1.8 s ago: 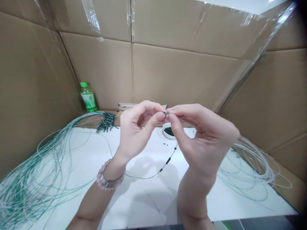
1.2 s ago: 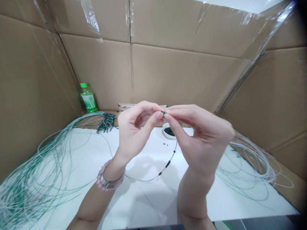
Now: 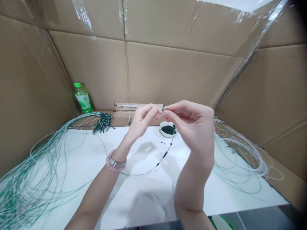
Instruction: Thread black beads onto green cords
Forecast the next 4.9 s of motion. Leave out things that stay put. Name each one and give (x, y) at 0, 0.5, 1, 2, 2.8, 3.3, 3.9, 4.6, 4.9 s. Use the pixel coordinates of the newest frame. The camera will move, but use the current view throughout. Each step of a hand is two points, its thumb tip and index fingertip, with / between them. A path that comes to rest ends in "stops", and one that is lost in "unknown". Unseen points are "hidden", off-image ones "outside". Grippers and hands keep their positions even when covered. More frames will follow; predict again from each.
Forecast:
green and white cord with black beads: (158, 165) (161, 169) (160, 167) (152, 169) (150, 171) (149, 173) (151, 173) (148, 171) (148, 173)
right hand: (166, 114)/(164, 113) (170, 115)/(170, 116) (172, 110)/(172, 111) (156, 113)/(155, 112) (157, 114)/(153, 116) (156, 114)/(156, 117) (153, 116)/(152, 121) (157, 115)/(155, 118) (155, 116)/(154, 121)

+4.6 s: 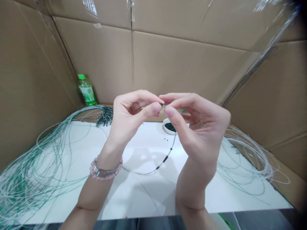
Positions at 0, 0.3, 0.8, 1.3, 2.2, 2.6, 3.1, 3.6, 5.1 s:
green and white cord with black beads: (157, 168) (157, 170) (157, 171) (155, 167) (156, 168) (155, 167) (151, 175) (150, 175) (158, 169)
left hand: (163, 106)/(162, 106) (167, 108)/(163, 111) (162, 108)/(160, 112) (154, 102)/(157, 102) (160, 106)/(162, 103) (158, 103)/(162, 100) (159, 101)/(162, 102) (158, 101)/(161, 103) (169, 106)/(170, 109)
right hand: (168, 109)/(166, 113) (166, 110)/(165, 116) (160, 111)/(164, 121) (164, 103)/(162, 108) (164, 108)/(162, 111) (161, 105)/(161, 109) (161, 103)/(162, 104) (166, 108)/(164, 110) (172, 107)/(169, 110)

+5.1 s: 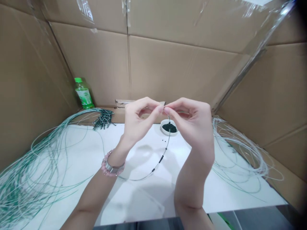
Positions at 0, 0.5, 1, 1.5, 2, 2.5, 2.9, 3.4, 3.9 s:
green and white cord with black beads: (153, 170) (162, 167) (162, 168) (151, 172) (150, 169) (152, 166) (148, 173) (144, 172) (145, 177)
small black bead: (163, 140) (160, 130) (157, 117) (152, 102) (156, 105) (156, 107) (153, 104) (152, 104) (155, 106)
right hand: (167, 109)/(164, 112) (174, 110)/(172, 113) (178, 105)/(178, 109) (159, 111)/(159, 108) (159, 112)/(159, 109) (160, 112)/(157, 113) (157, 110)/(156, 110) (163, 111)/(159, 114) (162, 111)/(156, 114)

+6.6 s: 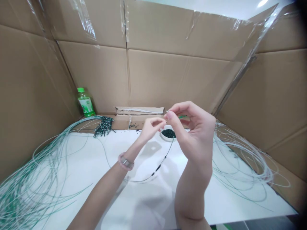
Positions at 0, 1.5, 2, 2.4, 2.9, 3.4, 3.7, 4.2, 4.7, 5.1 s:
green and white cord with black beads: (153, 174) (149, 173) (146, 177) (146, 178) (148, 179) (146, 179) (144, 184) (145, 180) (144, 179) (146, 176)
left hand: (167, 121)/(166, 124) (153, 117)/(155, 115) (153, 116)/(152, 116) (151, 119)/(154, 117) (149, 118)/(155, 120) (152, 118)/(155, 119) (153, 118)/(154, 118) (152, 121)/(155, 122) (151, 114)/(152, 118) (163, 119)/(171, 126)
right hand: (169, 113)/(168, 115) (154, 122)/(152, 120) (157, 120)/(155, 121) (159, 120)/(155, 124) (160, 119)/(155, 124) (159, 119)/(154, 121) (156, 121)/(155, 118) (154, 123)/(153, 122) (153, 123)/(154, 124) (166, 104)/(166, 105)

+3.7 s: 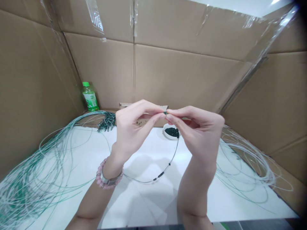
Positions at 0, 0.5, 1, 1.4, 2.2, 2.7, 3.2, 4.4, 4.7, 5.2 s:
green and white cord with black beads: (155, 180) (157, 176) (154, 175) (154, 172) (149, 165) (150, 167) (144, 174) (145, 168) (146, 165) (157, 178)
left hand: (163, 115)/(166, 115) (163, 118)/(166, 119) (162, 111)/(162, 115) (173, 117)/(179, 125) (173, 111)/(165, 125) (164, 101)/(172, 121) (167, 108)/(169, 119) (167, 107)/(164, 126) (166, 105)/(172, 114) (151, 182)/(152, 165)
right hand: (167, 119)/(167, 115) (165, 120)/(165, 119) (163, 120)/(163, 122) (177, 101)/(177, 102) (176, 104)/(172, 105) (170, 103)/(168, 107) (167, 108)/(167, 106) (168, 107)/(164, 106) (171, 103)/(169, 105) (204, 143)/(199, 145)

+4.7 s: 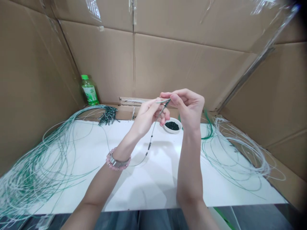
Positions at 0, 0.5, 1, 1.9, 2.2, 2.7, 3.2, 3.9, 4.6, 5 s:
green and white cord with black beads: (146, 154) (157, 168) (154, 171) (149, 167) (149, 167) (147, 167) (165, 164) stops
left hand: (166, 96)/(172, 106) (151, 172)/(152, 156) (146, 172)/(146, 174) (133, 168)/(131, 174) (131, 168)/(129, 174) (126, 168)/(125, 174) (161, 164)/(160, 162) (160, 162)/(161, 166) stops
right hand: (171, 94)/(169, 96) (203, 136)/(198, 137) (170, 174)/(168, 167) (167, 163)/(166, 160) (167, 163)/(167, 159) (181, 159)/(181, 148) (174, 166)/(175, 160) (168, 163)/(169, 160) (162, 163)/(163, 159) (182, 165)/(181, 157)

